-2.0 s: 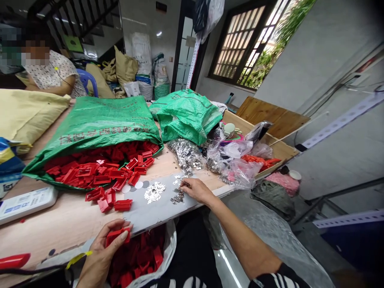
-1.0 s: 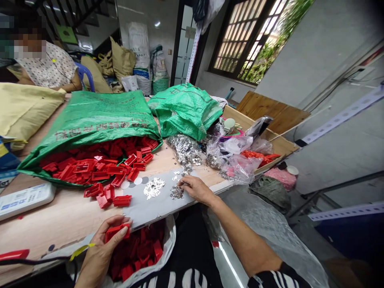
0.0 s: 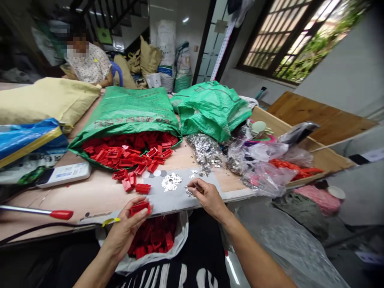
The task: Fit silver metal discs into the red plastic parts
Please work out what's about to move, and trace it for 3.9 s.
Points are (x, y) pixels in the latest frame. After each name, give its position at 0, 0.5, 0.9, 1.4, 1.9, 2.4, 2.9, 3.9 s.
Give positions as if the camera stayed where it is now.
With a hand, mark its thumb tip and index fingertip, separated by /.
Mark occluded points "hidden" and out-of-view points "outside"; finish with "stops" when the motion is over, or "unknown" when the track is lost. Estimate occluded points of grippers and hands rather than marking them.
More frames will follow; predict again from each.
red plastic part: (140, 208) (144, 213) (141, 218) (142, 219) (148, 227) (150, 234) (140, 218) (137, 213)
small yellow-handled screwdriver: (196, 188) (160, 210) (154, 214) (166, 202) (162, 213) (167, 216) (171, 203) (177, 183)
left hand: (147, 208)/(144, 198) (149, 217)/(146, 207) (146, 223)/(146, 211) (146, 225)/(144, 211) (152, 232)/(154, 217) (153, 244)/(156, 226) (143, 224)/(143, 214) (137, 215)/(131, 194)
right hand: (190, 187)/(188, 188) (156, 211)/(154, 212) (152, 215)/(146, 217) (154, 208)/(155, 207) (148, 224)/(158, 216) (156, 235)/(158, 220) (179, 185)/(176, 184) (170, 186)/(172, 183)

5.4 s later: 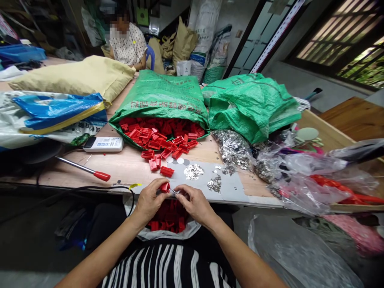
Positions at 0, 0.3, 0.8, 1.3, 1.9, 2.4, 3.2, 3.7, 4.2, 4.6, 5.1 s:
red plastic part: (165, 187) (165, 186) (165, 188) (165, 188) (165, 187) (165, 188) (160, 192) (165, 196) (163, 209) hidden hidden
red plastic part: (167, 171) (167, 171) (167, 171) (167, 171) (167, 171) (167, 171) (167, 171) (167, 171) (167, 171) (168, 170) (166, 194)
small yellow-handled screwdriver: (175, 192) (174, 192) (173, 193) (173, 192) (173, 191) (173, 192) hidden hidden (176, 184) (187, 187) (201, 190)
left hand: (168, 192)/(169, 181) (169, 192)/(171, 182) (169, 193)/(170, 183) (170, 193)/(170, 183) (171, 193)/(170, 182) (170, 193)/(170, 183) (166, 190)/(165, 185) (163, 188)/(166, 190) (164, 193)/(162, 189) (160, 190)/(159, 188) (170, 196)/(167, 188)
right hand: (177, 194)/(173, 191) (178, 193)/(174, 192) (177, 194)/(172, 193) (178, 193)/(173, 194) (175, 192)/(173, 193) (177, 193)/(175, 194) (176, 199)/(170, 186) (174, 199)/(167, 191) (174, 187)/(169, 181) (171, 176)/(171, 173) (193, 190)/(191, 186)

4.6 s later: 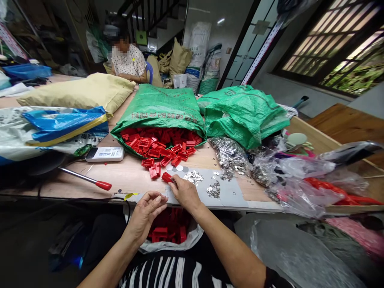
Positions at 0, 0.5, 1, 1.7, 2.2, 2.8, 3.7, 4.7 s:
red plastic part: (167, 178) (166, 201) (167, 202) (167, 201) (168, 204) (170, 204) stops
small yellow-handled screwdriver: (186, 193) (200, 196) (212, 193) (188, 196) (181, 203) (183, 202) (189, 200) (187, 203)
left hand: (160, 197)/(159, 195) (170, 203)/(166, 196) (173, 206)/(168, 196) (172, 207)/(169, 194) (172, 208)/(171, 195) (173, 208)/(172, 196) (174, 211)/(173, 198) (174, 209)/(174, 195)
right hand: (171, 184)/(170, 181) (192, 196)/(190, 193) (209, 193)/(208, 193) (180, 196)/(178, 195) (178, 201)/(174, 201) (178, 202)/(174, 204) (177, 204)/(180, 204) (178, 203)/(177, 202)

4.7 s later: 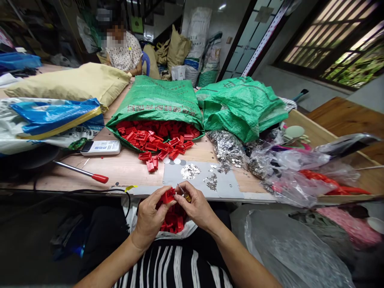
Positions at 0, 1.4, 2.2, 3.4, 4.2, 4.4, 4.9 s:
right hand: (175, 195)/(174, 194) (179, 195)/(178, 191) (176, 200)/(181, 198) (200, 173)/(199, 172) (175, 197)/(181, 202) (174, 196)/(180, 202) (183, 193)/(177, 191)

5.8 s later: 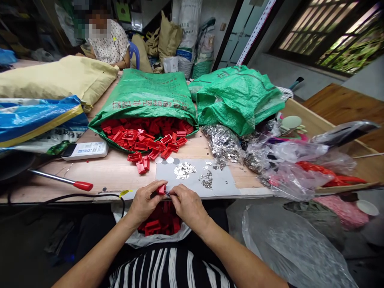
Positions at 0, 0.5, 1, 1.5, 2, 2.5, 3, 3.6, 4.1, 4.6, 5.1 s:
red plastic part: (161, 190) (158, 193) (161, 200) (164, 207) hidden hidden hidden hidden hidden hidden hidden
red plastic part: (140, 166) (140, 166) (140, 166) (140, 166) (140, 166) (140, 166) (136, 171) (159, 187) (162, 192) (164, 196) (166, 195)
small yellow-handled screwdriver: (170, 194) (175, 192) (172, 200) (194, 190) (210, 183) (203, 177) (208, 180) (178, 185) (177, 190) (177, 191) (184, 188)
left hand: (165, 194)/(168, 181) (164, 199)/(163, 188) (157, 193)/(159, 194) (161, 201)/(159, 206) (155, 194)/(153, 193) (145, 176)/(143, 164) (139, 173)/(137, 170) (157, 193)/(158, 182) (162, 197)/(165, 186) (165, 201)/(168, 190) (165, 201)/(169, 191)
right hand: (172, 195)/(168, 195) (177, 196)/(171, 194) (170, 208)/(163, 194) (173, 201)/(165, 203) (207, 183)/(206, 181) (202, 179)/(202, 180) (204, 180)/(202, 178) (176, 186)/(173, 186) (175, 190)/(169, 190) (173, 192)/(168, 192) (175, 190)/(176, 190)

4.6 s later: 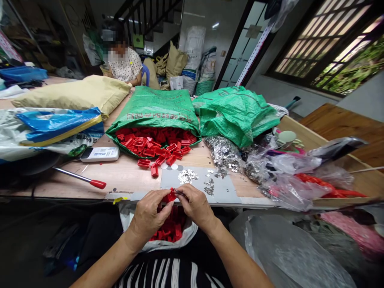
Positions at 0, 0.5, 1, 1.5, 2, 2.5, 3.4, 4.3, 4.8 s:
red plastic part: (170, 196) (172, 196) (174, 204) (178, 208) (174, 207) (166, 198) (167, 192) stops
small yellow-handled screwdriver: (181, 194) (187, 192) (186, 193) (188, 200) (197, 189) (189, 178) (184, 193) (175, 197) (174, 196)
left hand: (170, 201)/(174, 191) (171, 201)/(174, 192) (172, 207)/(179, 198) (173, 212)/(181, 203) (169, 212)/(171, 200) (163, 198)/(166, 186) (168, 190)/(169, 179) (171, 198)/(172, 186) (172, 198)/(173, 186)
right hand: (178, 194)/(173, 194) (179, 193)/(180, 193) (177, 200)/(183, 197) (183, 206)/(183, 200) (187, 191)/(187, 189) (186, 181)/(185, 182) (175, 197)/(177, 199) (178, 199)/(175, 198) (177, 198)/(173, 198)

